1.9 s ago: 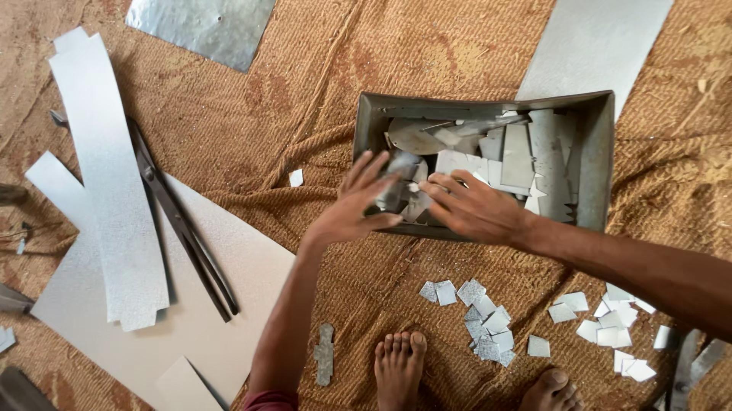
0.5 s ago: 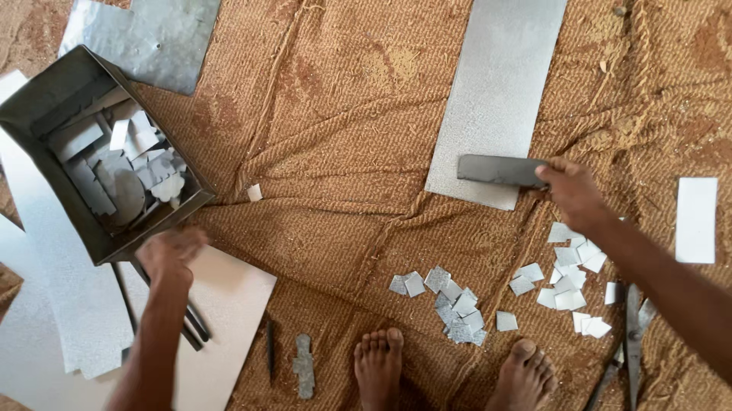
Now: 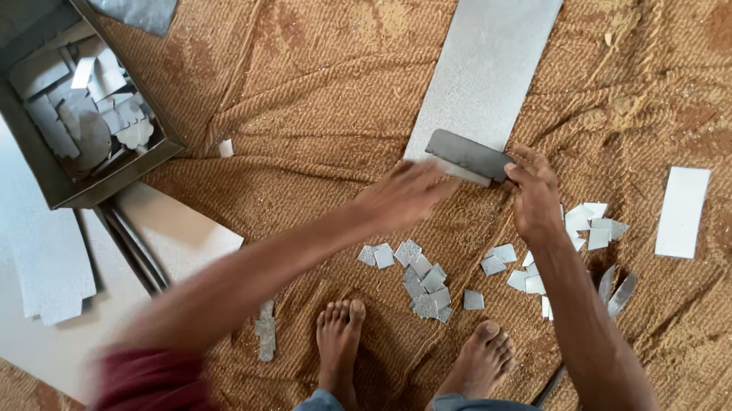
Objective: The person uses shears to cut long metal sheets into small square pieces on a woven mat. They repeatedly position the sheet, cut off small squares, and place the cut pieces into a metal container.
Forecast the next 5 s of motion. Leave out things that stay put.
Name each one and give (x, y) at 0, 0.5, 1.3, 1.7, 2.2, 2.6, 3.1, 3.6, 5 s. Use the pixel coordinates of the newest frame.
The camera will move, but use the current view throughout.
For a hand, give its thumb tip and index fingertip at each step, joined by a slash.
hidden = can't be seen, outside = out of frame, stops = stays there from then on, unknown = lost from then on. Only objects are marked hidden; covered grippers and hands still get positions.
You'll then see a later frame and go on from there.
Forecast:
small dark gray notched template plate: (471, 156) (312, 147) stops
long rectangular silver metal sheet: (485, 78) (485, 78) (490, 75) (494, 74) (494, 77) (506, 67) (495, 61) (509, 64) (571, 67)
left hand: (427, 203)/(458, 180) (353, 175)/(356, 116) (388, 130)/(380, 113) (393, 128)/(384, 113) (402, 125)/(393, 113) (410, 119)/(412, 101) (394, 114)/(395, 100) (410, 127)/(408, 115) (474, 170)/(470, 126)
right hand: (508, 169)/(513, 145) (498, 191)/(511, 160) (427, 204)/(457, 153) (462, 181)/(495, 149) (508, 172)/(504, 155) (500, 138)/(495, 136) (507, 146)/(506, 147) (518, 152)/(512, 148) (461, 274)/(484, 225)

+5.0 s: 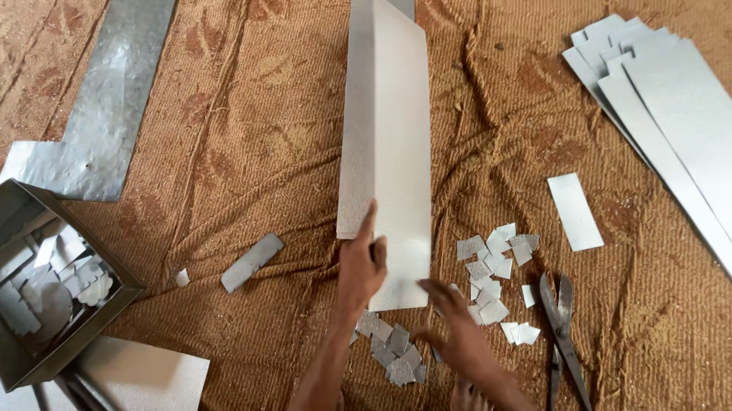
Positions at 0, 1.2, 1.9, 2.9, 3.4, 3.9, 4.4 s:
small dark gray notched template plate: (252, 263) (252, 263) (252, 263) (266, 249) (478, 246) (478, 265) (467, 274)
long rectangular silver metal sheet: (400, 154) (476, 167) (472, 145) (468, 154) (469, 179) (468, 185) (468, 194)
left hand: (388, 240)/(373, 207) (457, 260)/(435, 230) (429, 267)/(418, 252) (275, 260)/(252, 239) (478, 254)/(467, 241) (467, 301)/(481, 266) (437, 287)/(463, 283)
right hand: (415, 336)/(419, 284) (464, 312)/(468, 312) (501, 279)/(522, 269) (508, 277)/(515, 261) (506, 285)/(513, 276) (505, 287)/(512, 277) (507, 291)/(513, 281)

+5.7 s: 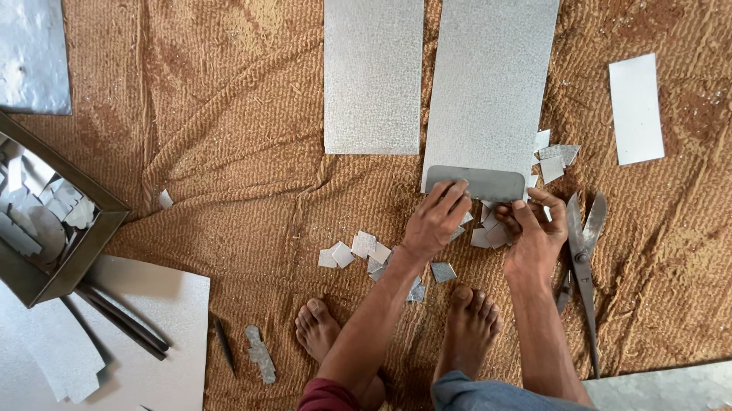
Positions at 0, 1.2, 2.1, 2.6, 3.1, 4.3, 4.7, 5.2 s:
small dark gray notched template plate: (476, 184) (482, 174) (519, 161) hidden hidden (508, 174) stops
long rectangular silver metal sheet: (492, 82) (491, 65) outside hidden hidden (492, 41) (492, 47) (492, 53)
large metal shears: (581, 258) (581, 258) (551, 257) (536, 259) (469, 261) (508, 242) (509, 237) (515, 237)
left hand: (460, 196)/(463, 196) (478, 190)/(505, 182) (466, 178)/(508, 175) unknown
right hand: (519, 204)/(532, 191) (527, 190)/(537, 175) (524, 348)/(590, 341) (511, 352)/(505, 340) (473, 353)/(469, 351) (513, 359)/(522, 316) (515, 358)/(514, 329) (513, 341)/(508, 334)

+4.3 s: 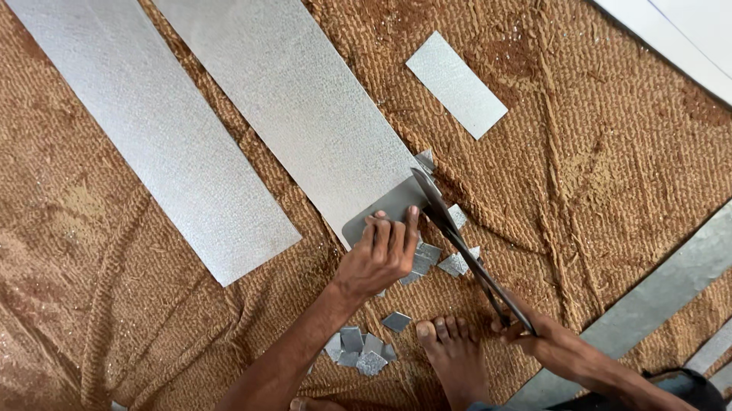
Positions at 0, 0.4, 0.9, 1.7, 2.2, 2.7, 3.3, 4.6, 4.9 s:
small dark gray notched template plate: (387, 210) (388, 210) (388, 211) (400, 196) (402, 196) (402, 198) (403, 198) (407, 194) (409, 195)
long rectangular silver metal sheet: (300, 97) (303, 101) (308, 106) (321, 114) (322, 118) (319, 114) (324, 122) (340, 129) (343, 133)
large metal shears: (452, 234) (450, 228) (452, 230) (459, 257) (462, 259) (473, 282) (445, 248) (449, 236) (461, 264)
left hand: (392, 221)/(410, 209) (391, 221)/(411, 209) (386, 218)/(409, 208) (398, 224)/(395, 223) (402, 223)/(399, 226) (402, 223)/(395, 225) (401, 223)/(396, 226) stops
right hand: (517, 345)/(505, 293) (517, 344)/(506, 309) (505, 332)/(499, 324) (518, 370)/(507, 323) (519, 369)/(509, 321) (536, 391)/(520, 338) (507, 356)/(497, 305) (519, 342)/(503, 323) (524, 370)/(500, 330)

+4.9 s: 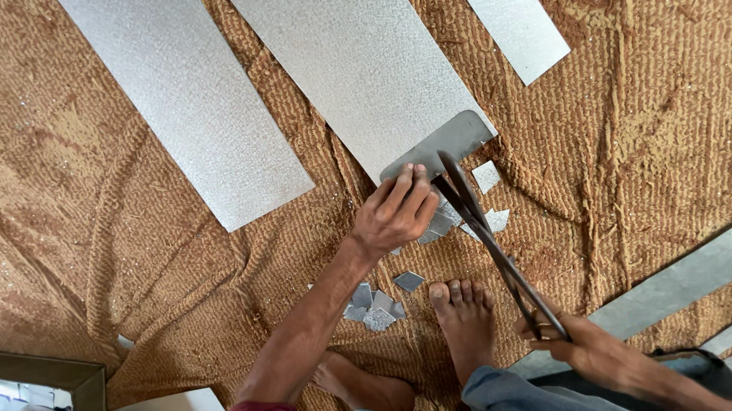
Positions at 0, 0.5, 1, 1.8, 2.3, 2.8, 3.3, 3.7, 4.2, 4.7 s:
small dark gray notched template plate: (435, 148) (441, 146) (442, 146) (442, 147) (453, 141) (458, 139) (458, 138) (452, 136) (443, 133) (259, 221)
long rectangular silver metal sheet: (366, 69) (371, 70) (377, 72) (383, 76) (389, 70) (394, 72) (394, 72) (387, 67) (384, 61) (385, 40)
large metal shears: (478, 228) (465, 207) (465, 205) (473, 194) (469, 224) (458, 214) (455, 209) (484, 224) (504, 261) (504, 261)
left hand: (427, 183)/(421, 186) (427, 183)/(424, 188) (430, 182)/(426, 187) (396, 186)/(385, 182) (408, 181)/(401, 181) (414, 182)/(405, 182) (414, 181)/(406, 180) (404, 175)/(401, 175) (404, 159)/(406, 168) (348, 228)/(359, 210)
right hand: (534, 339)/(513, 299) (523, 327)/(515, 280) (527, 329)/(514, 302) (531, 304)/(523, 293) (543, 335)/(519, 275) (530, 328)/(516, 275) (528, 324)/(504, 288) (553, 341)/(540, 290) (518, 235)/(533, 182) (465, 86)/(450, 66)

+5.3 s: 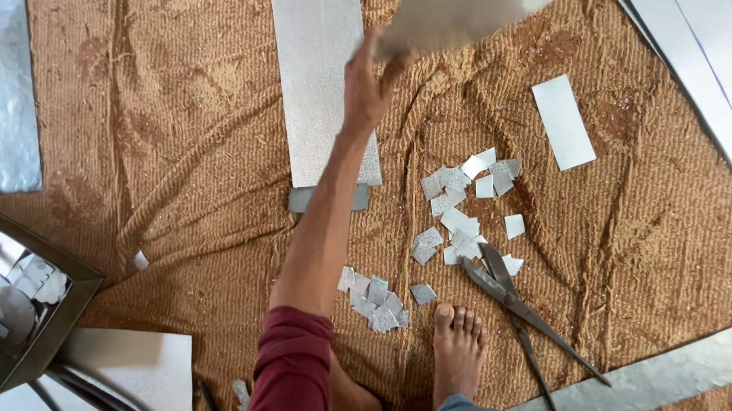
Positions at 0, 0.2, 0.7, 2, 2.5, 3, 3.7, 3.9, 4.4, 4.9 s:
small dark gray notched template plate: (328, 199) (328, 199) (328, 199) (328, 199) (328, 199) (325, 199) (405, 173) (419, 180) (457, 214) (439, 206)
long rectangular silver metal sheet: (457, 17) (503, 50) (446, 85) (429, 118) (427, 116) (432, 122) (432, 130) stops
left hand: (415, 61)/(374, 13) (429, 150)/(419, 133) (415, 177)/(398, 179) (418, 235)/(387, 201) (413, 234)/(385, 199) (331, 218)/(328, 187) (395, 176)/(376, 134) (396, 170)/(382, 155) (441, 230)/(458, 226) (434, 226)/(428, 191)
right hand: (453, 337)/(453, 304) (450, 336)/(450, 308) (466, 270)/(476, 250) (474, 232)/(482, 200) (480, 227)/(472, 202) (490, 218)/(501, 206) (490, 216)/(495, 214) stops

